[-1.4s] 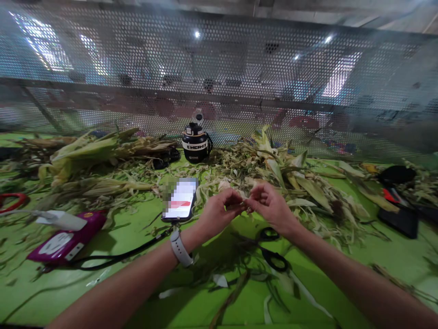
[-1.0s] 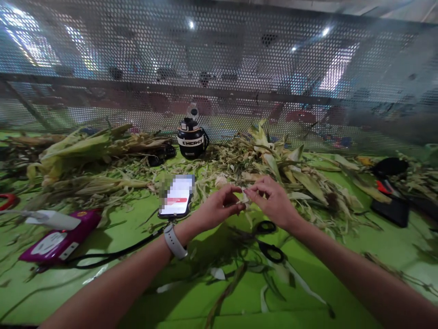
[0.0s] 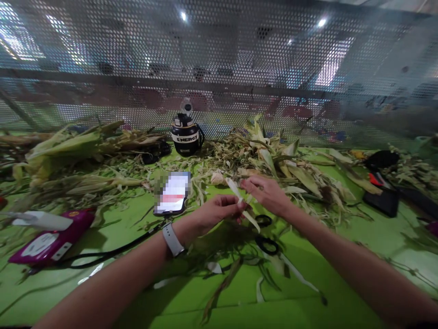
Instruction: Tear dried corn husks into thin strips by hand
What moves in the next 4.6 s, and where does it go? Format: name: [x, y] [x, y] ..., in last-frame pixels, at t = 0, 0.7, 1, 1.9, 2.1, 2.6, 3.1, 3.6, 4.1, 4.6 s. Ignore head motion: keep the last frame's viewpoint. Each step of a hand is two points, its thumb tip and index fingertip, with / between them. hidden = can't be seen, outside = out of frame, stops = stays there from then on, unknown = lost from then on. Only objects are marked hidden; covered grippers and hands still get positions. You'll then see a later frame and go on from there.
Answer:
pale knotted corn husk strips: [242, 203] [229, 185] [229, 184] [226, 184] [224, 185] [232, 183] [233, 199] [240, 205] stops
left hand: [249, 208]/[247, 213] [237, 189]/[231, 194] [236, 189]/[230, 195] [233, 184]/[230, 184] [231, 183]/[227, 183] [236, 186]/[234, 187] [242, 208]/[241, 209] [249, 212]/[241, 224] [243, 196]/[241, 209] [245, 201]/[243, 209]
right hand: [241, 185]/[247, 194] [246, 182]/[253, 193] [241, 188]/[250, 198] [227, 209]/[233, 215] [227, 216]/[232, 222] [239, 192]/[240, 193] [241, 194]/[237, 184] [235, 193]/[235, 193] [245, 186]/[248, 200] [244, 187]/[250, 193]

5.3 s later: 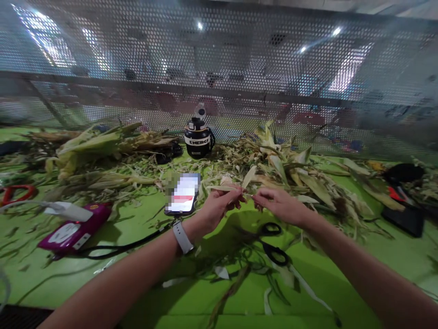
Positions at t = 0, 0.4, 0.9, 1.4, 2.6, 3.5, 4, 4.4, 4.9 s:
pale knotted corn husk strips: [243, 189] [250, 202] [251, 210] [253, 207] [250, 203] [242, 191] [241, 191] [239, 191] [238, 188]
left hand: [245, 192]/[244, 194] [255, 207]/[253, 209] [264, 226]/[257, 233] [256, 209]/[256, 214] [251, 204]/[251, 203] [247, 196]/[245, 192] [244, 195]/[241, 188] [243, 192]/[240, 193] [240, 193]/[238, 187]
right hand: [252, 198]/[258, 209] [258, 186]/[256, 187] [245, 202]/[246, 203] [253, 198]/[266, 208] [252, 189]/[254, 199] [239, 215]/[241, 220] [243, 216]/[248, 222] [253, 189]/[256, 194] [236, 214]/[240, 214]

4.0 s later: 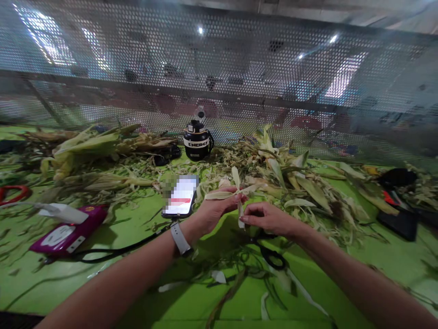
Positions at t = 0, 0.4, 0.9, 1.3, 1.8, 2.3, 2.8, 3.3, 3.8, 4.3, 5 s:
pale knotted corn husk strips: [239, 194] [237, 194] [236, 191] [233, 193] [230, 192] [229, 187] [245, 203] [241, 208] [246, 216] [247, 216] [239, 207]
black scissors: [262, 246] [262, 246] [262, 246] [262, 246] [262, 246] [292, 218] [292, 210] stops
left hand: [242, 198]/[239, 191] [241, 195]/[238, 196] [238, 196]/[236, 190] [235, 196]/[232, 191] [229, 193]/[229, 190] [231, 190]/[232, 188] [247, 203]/[244, 202] [245, 211]/[242, 206] [246, 219]/[247, 213] [251, 220]/[249, 212] [242, 209]/[237, 207]
right hand: [241, 220]/[246, 225] [251, 192]/[254, 197] [233, 217]/[238, 217] [233, 214]/[238, 218] outside/[192, 296] [252, 250]/[242, 222] [244, 229]/[238, 218] [254, 226]/[250, 228] [255, 219]/[254, 224] [254, 218]/[254, 226] [255, 220]/[251, 216]

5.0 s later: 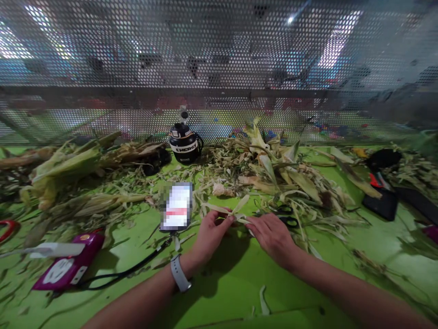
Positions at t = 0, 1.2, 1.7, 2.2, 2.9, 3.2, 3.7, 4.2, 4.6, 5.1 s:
pale knotted corn husk strips: [233, 214] [246, 225] [234, 214] [240, 219] [248, 225] [245, 218] [245, 222] stops
left hand: [236, 217]/[232, 214] [245, 231]/[244, 226] [235, 216]/[233, 212] [240, 224]/[242, 217] [245, 230]/[245, 225] [239, 220]/[233, 218] [244, 226]/[237, 224] [243, 227]/[235, 224] [241, 229]/[238, 228] [242, 232]/[241, 224]
right hand: [250, 226]/[246, 221] [247, 224]/[249, 226] [249, 224]/[246, 213] [252, 232]/[243, 230] [252, 220]/[251, 221] [254, 223]/[252, 213] [251, 227]/[243, 226] [245, 230]/[245, 231] [245, 229]/[249, 223] [247, 231]/[250, 227]

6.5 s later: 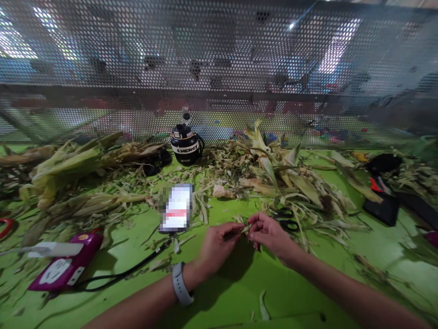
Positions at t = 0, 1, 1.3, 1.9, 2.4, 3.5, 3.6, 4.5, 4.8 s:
pale knotted corn husk strips: [245, 228] [244, 231] [249, 239] [251, 243] [253, 250] [242, 231] [242, 231] [237, 217] [238, 220]
left hand: [241, 237]/[248, 230] [244, 237]/[240, 227] [248, 246]/[242, 239] [254, 251]/[254, 254] [258, 261]/[261, 259] [251, 238]/[248, 236] [251, 237]/[248, 236] unknown
right hand: [249, 237]/[249, 226] [250, 233]/[246, 223] [250, 231]/[251, 236] [246, 227]/[247, 228] [245, 225]/[245, 224] [254, 220]/[258, 233] [251, 226]/[257, 239] [258, 221]/[258, 226] [240, 239]/[244, 249]

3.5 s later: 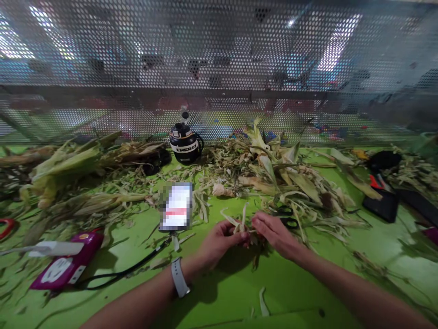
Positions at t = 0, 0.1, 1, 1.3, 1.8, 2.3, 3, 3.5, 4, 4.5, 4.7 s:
pale knotted corn husk strips: [242, 228] [241, 228] [236, 215] [238, 218] [234, 218] [244, 229] [245, 244] [251, 250] [244, 239] [237, 223] [236, 223]
right hand: [253, 217]/[258, 230] [250, 223]/[256, 237] [257, 218]/[257, 223] [239, 236]/[243, 246] [244, 243]/[250, 255] [253, 223]/[253, 228] [241, 233]/[239, 232] [245, 221]/[246, 225] [245, 228]/[255, 238] [251, 222]/[253, 241] [243, 236]/[253, 249]

